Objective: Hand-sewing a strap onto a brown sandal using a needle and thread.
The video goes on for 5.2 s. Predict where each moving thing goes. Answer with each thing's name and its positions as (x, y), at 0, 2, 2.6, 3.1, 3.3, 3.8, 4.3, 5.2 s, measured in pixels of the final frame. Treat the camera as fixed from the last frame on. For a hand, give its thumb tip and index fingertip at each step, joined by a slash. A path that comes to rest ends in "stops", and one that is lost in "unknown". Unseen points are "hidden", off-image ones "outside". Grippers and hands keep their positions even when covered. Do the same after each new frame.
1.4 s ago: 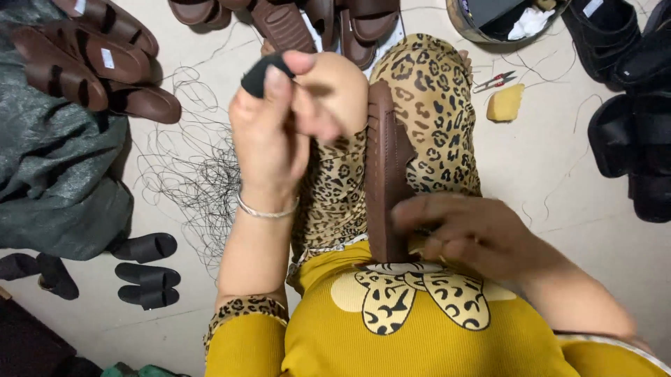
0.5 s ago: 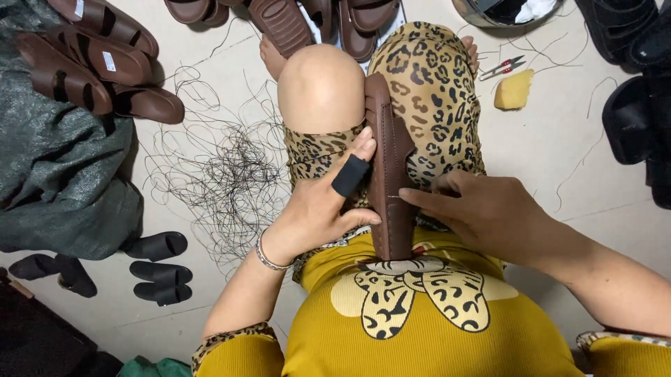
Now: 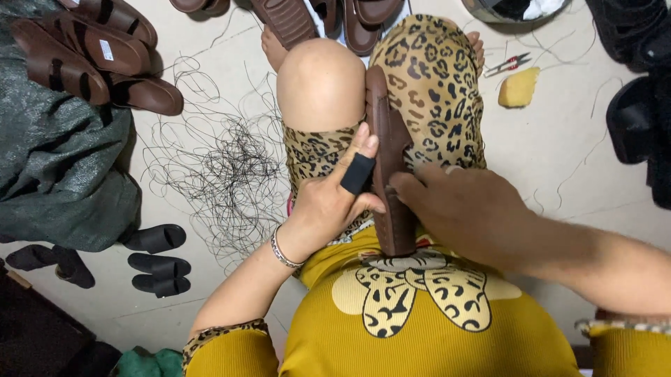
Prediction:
sewing awl needle: (398, 188) hidden hidden hidden (416, 180) (401, 180) (407, 181) (617, 172)
left hand: (389, 205)/(371, 143) (347, 222)/(331, 241) (262, 60)/(301, 55) (253, 124)/(237, 103) (378, 206)/(364, 132) (392, 204)/(365, 127) (354, 190)/(361, 190) (385, 215)/(358, 222)
right hand: (428, 209)/(404, 183) outside (445, 206)/(432, 220) (466, 165)/(456, 162) (445, 201)/(411, 175) (419, 183)/(417, 177) (413, 191)/(405, 159) (597, 143)/(603, 145)

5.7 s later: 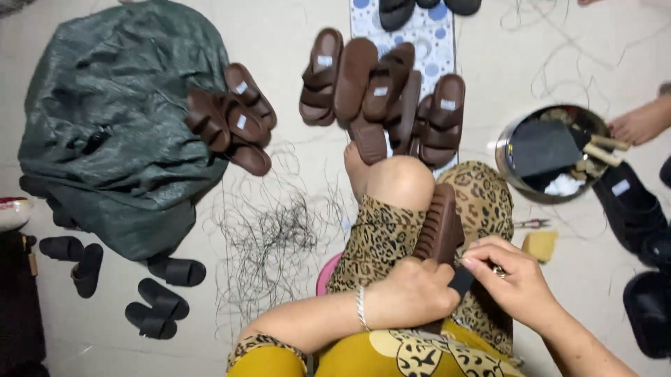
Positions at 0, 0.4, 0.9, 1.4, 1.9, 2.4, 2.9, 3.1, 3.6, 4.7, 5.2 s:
sewing awl needle: (493, 268) (478, 272) (516, 247) (479, 269) (516, 241) (518, 243) (454, 263) (452, 262) (435, 255) hidden (485, 273)
left hand: (452, 286)/(436, 295) (443, 317)/(416, 311) (409, 240)/(420, 224) (416, 253)/(430, 260) (377, 163)/(393, 172) (387, 210)/(385, 189) (430, 282)/(433, 207) (430, 282)/(432, 208) (428, 282)/(426, 213) (385, 219)/(383, 194) (415, 259)/(422, 243)
right hand: (466, 263)/(463, 263) (456, 275)/(451, 284) (501, 238)/(496, 239) (474, 279)/(467, 257) (494, 245)/(499, 267) (521, 262)/(516, 228) (473, 283)/(450, 256) (470, 286)/(447, 257) (456, 258)/(450, 253) (478, 268)/(473, 284) (479, 272)/(463, 262)

